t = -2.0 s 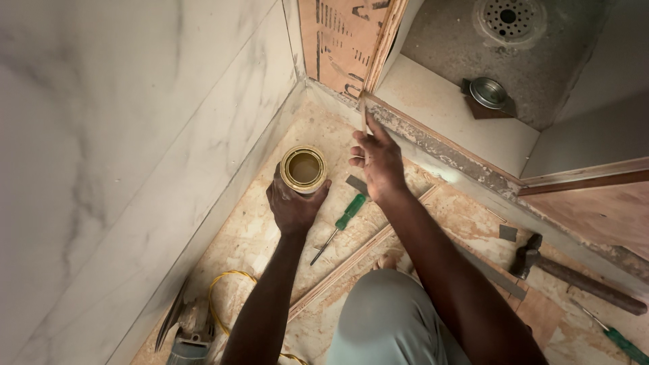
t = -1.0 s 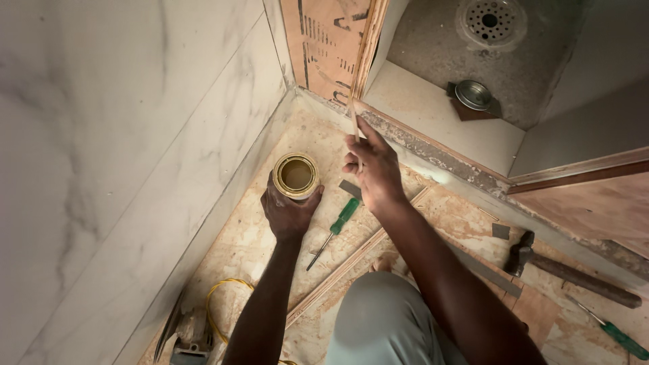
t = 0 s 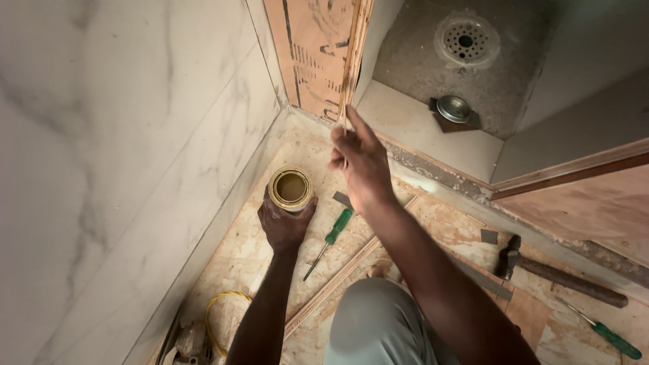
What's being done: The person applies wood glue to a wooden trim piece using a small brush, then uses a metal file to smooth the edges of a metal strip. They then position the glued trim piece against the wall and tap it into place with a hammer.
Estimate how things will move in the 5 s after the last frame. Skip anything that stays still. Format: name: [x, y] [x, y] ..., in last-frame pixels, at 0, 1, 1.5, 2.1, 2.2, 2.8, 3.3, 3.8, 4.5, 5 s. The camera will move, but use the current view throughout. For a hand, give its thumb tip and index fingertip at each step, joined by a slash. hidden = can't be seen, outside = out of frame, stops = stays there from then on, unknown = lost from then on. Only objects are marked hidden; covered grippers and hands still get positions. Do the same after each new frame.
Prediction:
short flat glue spreader strip: [345, 130] [340, 142] [330, 148] [329, 135] [329, 128] [332, 91] [336, 141] [334, 101] outside outside
right hand: [338, 127]/[351, 110] [326, 154]/[349, 134] [314, 154]/[343, 129] [310, 141]/[340, 123] [309, 135]/[340, 117] [306, 109]/[344, 79] [321, 139]/[338, 129] [309, 113]/[342, 89] [288, 3]/outside outside

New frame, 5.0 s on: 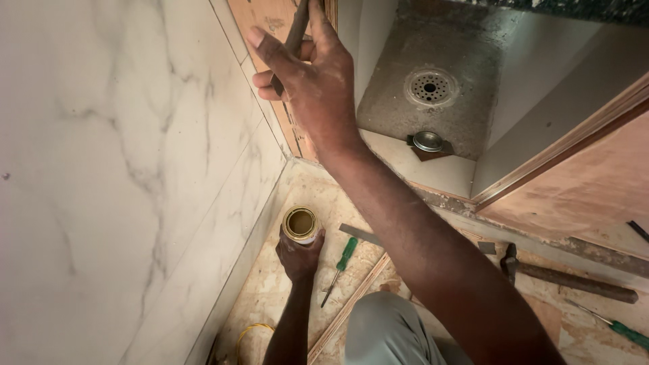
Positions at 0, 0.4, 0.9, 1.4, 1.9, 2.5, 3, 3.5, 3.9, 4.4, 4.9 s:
open tin of glue: [301, 225] [300, 225] [302, 225] [303, 227] [304, 226] [305, 223] [306, 221] [306, 228] [304, 231] [284, 238] [276, 241]
short flat glue spreader strip: [295, 35] [302, 65] [309, 69] [325, 131] [324, 138] [321, 128] [322, 152] [393, 173] [411, 225] [341, 227] [305, 225]
right hand: [258, 37]/outside [263, 74]/[315, 30] [271, 95]/[287, 76] [297, 148]/[306, 140] [305, 137]/[329, 116] [304, 145]/[328, 109] [305, 153]/[333, 131] [409, 192]/[396, 186] [432, 240]/[428, 230] [362, 236]/[357, 231] [313, 225]/[304, 226]

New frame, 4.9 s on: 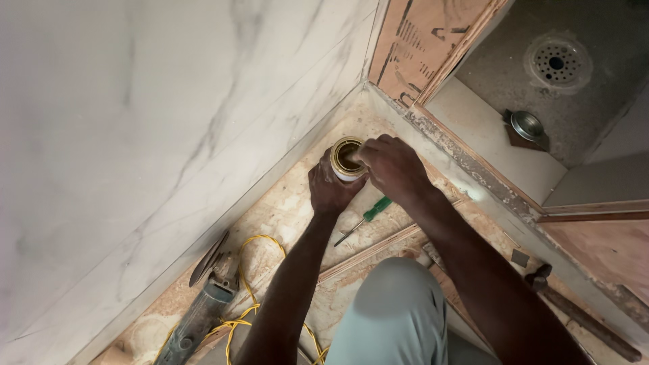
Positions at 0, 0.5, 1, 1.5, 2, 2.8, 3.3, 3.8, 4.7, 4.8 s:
open tin of glue: [349, 159] [349, 160] [346, 162] [335, 147] [427, 181] stops
short flat glue spreader strip: [360, 157] [368, 154] [372, 170] [500, 207] outside outside outside outside outside outside
long narrow grey trim strip: [558, 260] [558, 260] [558, 260] [558, 260] [547, 290] outside outside outside outside outside
left hand: [365, 177]/[332, 148] [366, 178]/[332, 149] [364, 177]/[328, 149] [338, 169]/[315, 151] [482, 248]/[484, 240] [582, 288]/[566, 273] outside/[646, 331] [590, 345]/[593, 310] [590, 346]/[599, 304] [588, 345]/[597, 303]
right hand: [368, 161]/[359, 158] [372, 157]/[366, 156] [380, 173]/[377, 166] [532, 220]/[526, 215] outside outside outside outside outside outside

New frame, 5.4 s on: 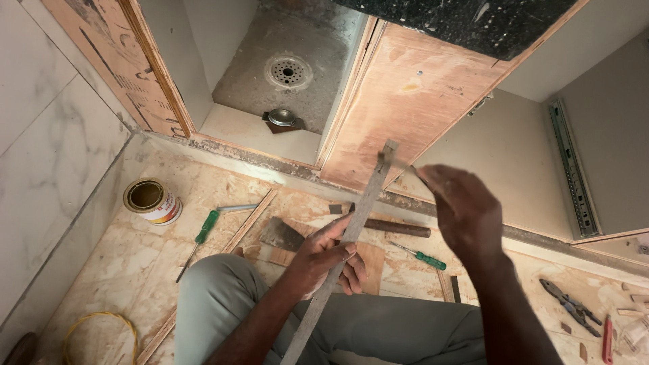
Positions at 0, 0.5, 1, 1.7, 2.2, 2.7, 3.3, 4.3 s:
short flat glue spreader strip: [408, 167] [409, 178] [435, 189] [448, 153] [457, 155] [441, 155] [428, 162] [395, 194]
right hand: [429, 180]/[421, 172] [420, 192]/[414, 183] [447, 203]/[440, 196] [458, 169]/[453, 170] [468, 165]/[461, 167] [453, 161]/[446, 161] [450, 183]/[444, 164] [419, 210]/[411, 198]

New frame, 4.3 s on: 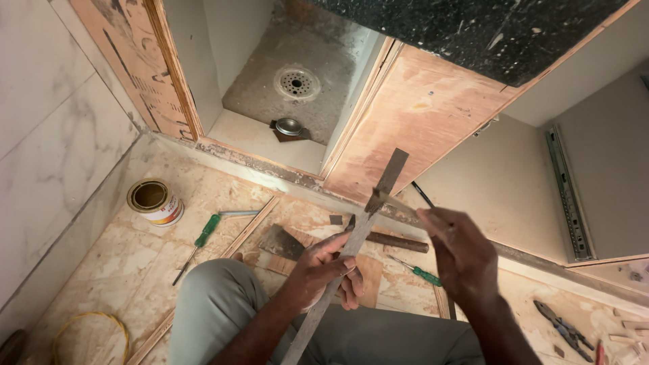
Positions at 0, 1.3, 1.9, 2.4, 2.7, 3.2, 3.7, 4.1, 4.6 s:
short flat glue spreader strip: [404, 209] [394, 232] [341, 193] [329, 187] [325, 219] [345, 220] [342, 206] [368, 210] [347, 205]
long narrow grey trim strip: [346, 258] [300, 259] [299, 265] [302, 265] [303, 264] [305, 262] [304, 263] [302, 230] [307, 235]
left hand: [349, 258]/[361, 232] [307, 242]/[312, 226] [307, 242]/[314, 238] [307, 243]/[314, 235] [310, 242]/[316, 235] [309, 240]/[318, 239] [310, 239]/[319, 238] [311, 217]/[319, 219] [304, 277]/[288, 265]
right hand: [427, 226]/[420, 214] [413, 252]/[407, 237] [356, 204]/[349, 188] [352, 200]/[340, 185] [350, 225]/[335, 216] [367, 230]/[352, 218] [358, 225]/[349, 217] [377, 236]/[370, 229] [361, 218]/[357, 202]

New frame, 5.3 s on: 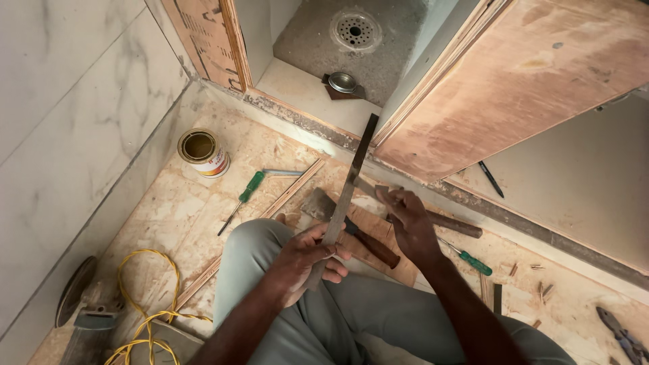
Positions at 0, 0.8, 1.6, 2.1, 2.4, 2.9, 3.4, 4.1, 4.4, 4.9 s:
short flat glue spreader strip: [372, 191] [390, 160] [376, 174] [372, 201] [382, 163] [372, 211] [370, 211] [375, 214] [368, 225] [384, 161]
right hand: [390, 211]/[378, 189] [399, 170]/[396, 157] [390, 190]/[381, 176] [390, 213]/[378, 194] [403, 176]/[397, 161] [389, 225]/[377, 212] [380, 228]/[367, 209] [391, 231]/[380, 210] [395, 231]/[393, 220] [401, 183]/[390, 166]

